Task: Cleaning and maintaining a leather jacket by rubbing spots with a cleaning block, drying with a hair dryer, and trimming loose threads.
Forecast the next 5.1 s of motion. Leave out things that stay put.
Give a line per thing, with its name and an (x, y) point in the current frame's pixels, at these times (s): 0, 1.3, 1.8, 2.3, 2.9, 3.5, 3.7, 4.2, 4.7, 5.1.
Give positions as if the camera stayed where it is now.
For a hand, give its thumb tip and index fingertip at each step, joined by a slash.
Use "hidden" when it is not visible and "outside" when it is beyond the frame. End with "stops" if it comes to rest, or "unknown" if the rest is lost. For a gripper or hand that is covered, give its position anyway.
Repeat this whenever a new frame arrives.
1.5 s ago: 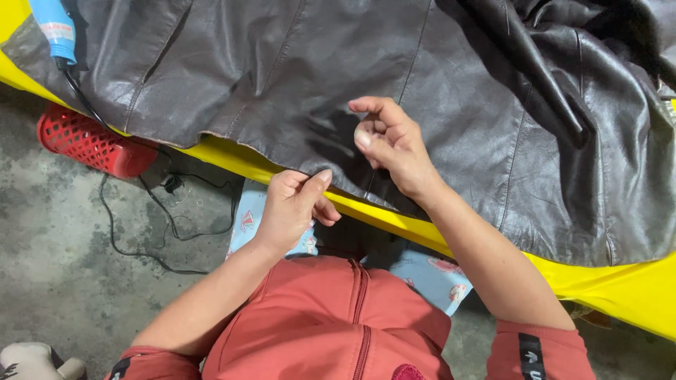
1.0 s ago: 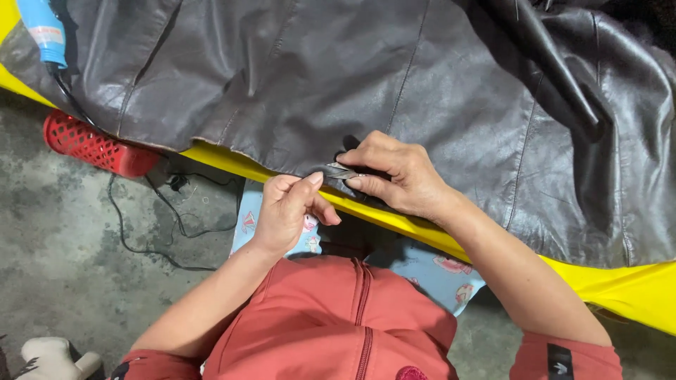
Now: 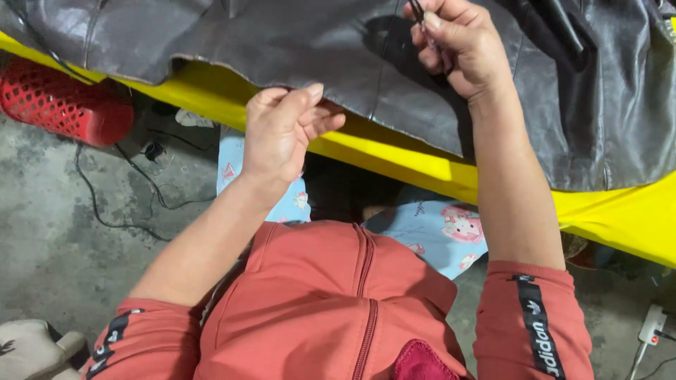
dark brown leather jacket: (375, 26) outside outside outside outside outside outside outside outside outside
pink-handled thread snips: (431, 34) (406, 41) (366, 94) (398, 9) outside outside (410, 21) (384, 77) (418, 44) (404, 78)
left hand: (309, 91)/(309, 102) (318, 96)/(323, 102) (321, 116)/(330, 83) (324, 60)/(324, 46) (330, 45)/(331, 32) (326, 57)/(333, 59) (321, 47)/(338, 69) (318, 116)/(342, 90) (322, 62)/(345, 51) (327, 99)/(336, 86)
right hand: (427, 21)/(415, 11) (386, 49)/(382, 22) (335, 138)/(340, 66) (367, 37)/(363, 22) (372, 22)/(369, 13) (384, 14)/(375, 2) (364, 42)/(353, 29) (348, 78)/(339, 55) (400, 51)/(375, 35) (368, 104)/(370, 51)

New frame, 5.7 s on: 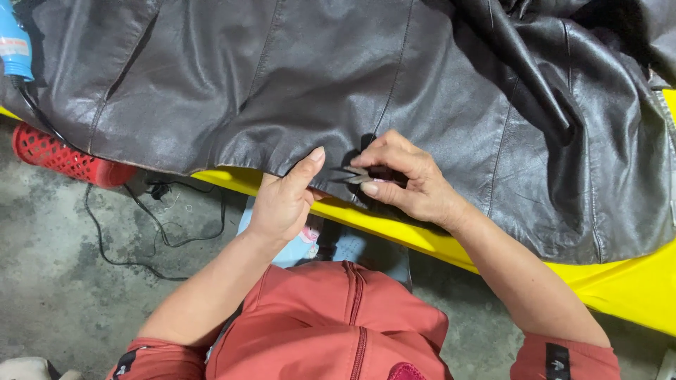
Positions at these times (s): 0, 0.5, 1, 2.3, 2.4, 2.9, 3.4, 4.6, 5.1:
pink-handled thread snips: (365, 176) (363, 180) (386, 168) (368, 186) (368, 186) (372, 185) (371, 178) (390, 162) (403, 151)
left hand: (313, 155)/(313, 135) (308, 159)/(305, 138) (316, 157)/(314, 136) (308, 156)/(310, 141) (307, 159)/(308, 144) (311, 155)/(315, 144) (311, 154)/(311, 141) (324, 168)/(327, 154) (329, 173)/(334, 156)
right hand: (363, 189)/(354, 164) (362, 189)/(355, 170) (352, 192)/(356, 144) (369, 197)/(362, 178) (370, 195)/(362, 177) (340, 211)/(346, 151) (339, 194)/(349, 135) (384, 173)/(378, 148) (387, 161)/(384, 135)

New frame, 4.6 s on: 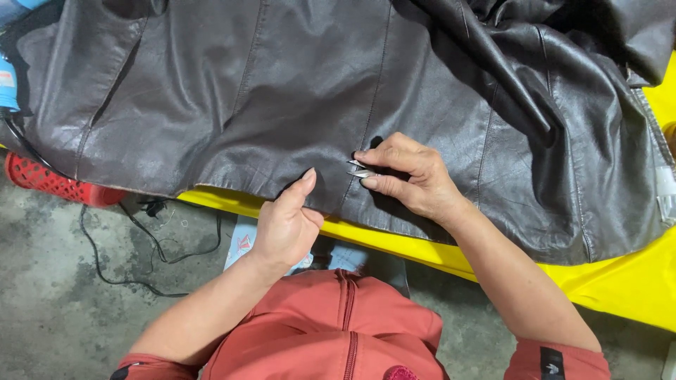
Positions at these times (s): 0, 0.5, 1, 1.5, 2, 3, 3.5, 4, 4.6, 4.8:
dark brown leather jacket: (354, 93) (357, 92) (357, 91) (354, 95) (356, 88) (343, 81) stops
pink-handled thread snips: (370, 171) (382, 160) (387, 144) (402, 131) (346, 176) (379, 114) (396, 82) (405, 80) (400, 78) (397, 80)
left hand: (307, 179)/(310, 165) (312, 184)/(318, 167) (314, 191)/(316, 176) (297, 196)/(305, 210) (280, 268)/(291, 266) (309, 207)/(291, 148) (281, 133)/(260, 72) (285, 122)/(252, 64) (278, 116)/(249, 60) (259, 103)/(247, 62)
right hand: (365, 183)/(358, 158) (366, 171)/(362, 145) (367, 138)/(363, 130) (389, 142)/(388, 110) (365, 177)/(333, 152) (332, 56)/(319, 33) (383, 62)/(372, 49) (391, 59)/(380, 40) (387, 59)/(377, 39) (383, 63)/(374, 41)

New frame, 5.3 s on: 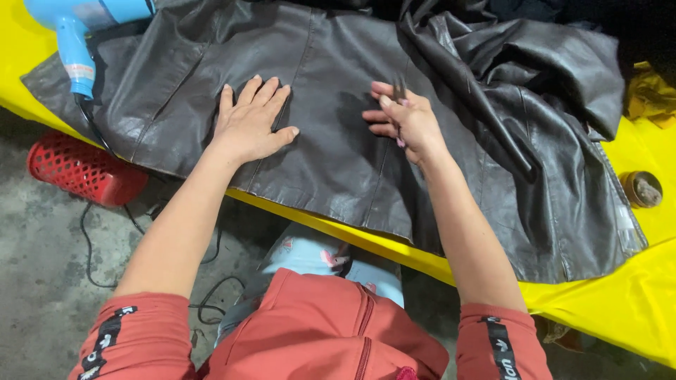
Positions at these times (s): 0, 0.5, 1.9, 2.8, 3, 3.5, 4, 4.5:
pink-handled thread snips: (400, 114) (379, 48) (618, 192) (590, 207) stops
small grey cleaning block: (646, 191) (646, 191) (646, 191) outside (513, 93) (287, 87) (288, 62) (303, 81)
left hand: (292, 132)/(284, 91) (297, 142)/(274, 89) (301, 143)/(283, 92) (304, 163)/(279, 91) (290, 169)/(272, 89) (299, 175)/(275, 99) stops
right hand: (384, 98)/(378, 85) (369, 44)/(365, 26) (598, 211)/(607, 194) (664, 185)/outside (524, 114)/(525, 82) (304, 107)/(292, 92) (305, 78)/(293, 67) (323, 105)/(312, 91)

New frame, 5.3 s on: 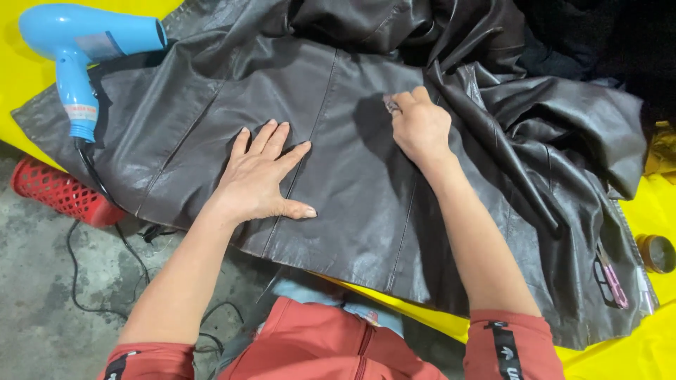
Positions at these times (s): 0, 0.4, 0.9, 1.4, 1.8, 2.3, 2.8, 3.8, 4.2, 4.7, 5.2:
small grey cleaning block: (392, 104) (392, 119) (393, 158) (398, 190) (414, 124) (372, 128) (361, 109) (415, 123) (429, 134) (423, 153) (371, 155)
right hand: (394, 118)/(391, 103) (399, 131)/(395, 118) (403, 170)/(396, 158) (409, 203)/(399, 186) (417, 137)/(417, 122) (377, 139)/(375, 125) (365, 119)/(362, 106) (420, 134)/(419, 123) (429, 147)/(430, 131) (427, 168)/(424, 151) (380, 167)/(378, 158)

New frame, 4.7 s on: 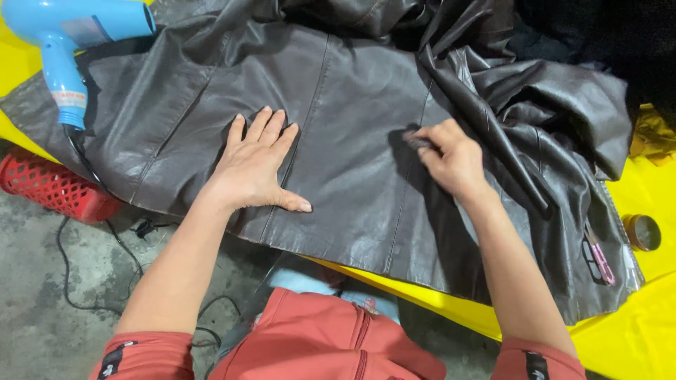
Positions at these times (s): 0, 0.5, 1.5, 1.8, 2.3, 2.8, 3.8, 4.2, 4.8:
small grey cleaning block: (415, 139) (363, 142) (348, 75) (325, 138) (454, 133) (456, 130) (467, 139) outside hidden
blue hair dryer: (67, 30) (67, 30) (67, 30) (67, 30) (67, 30) (67, 30) (119, 29) (136, 28) (413, 154)
left hand: (309, 213)/(290, 128) (309, 211)/(290, 126) (309, 213)/(288, 127) (308, 212)/(288, 125) (305, 204)/(288, 127) (135, 37)/(98, 17) (84, 21)/(81, 20) (79, 41)/(109, 44) (292, 137)/(288, 95)
right hand: (419, 154)/(416, 138) (372, 154)/(370, 145) (355, 88)/(354, 74) (333, 147)/(326, 137) (450, 145)/(456, 131) (456, 139)/(460, 129) (465, 146)/(472, 131) outside outside

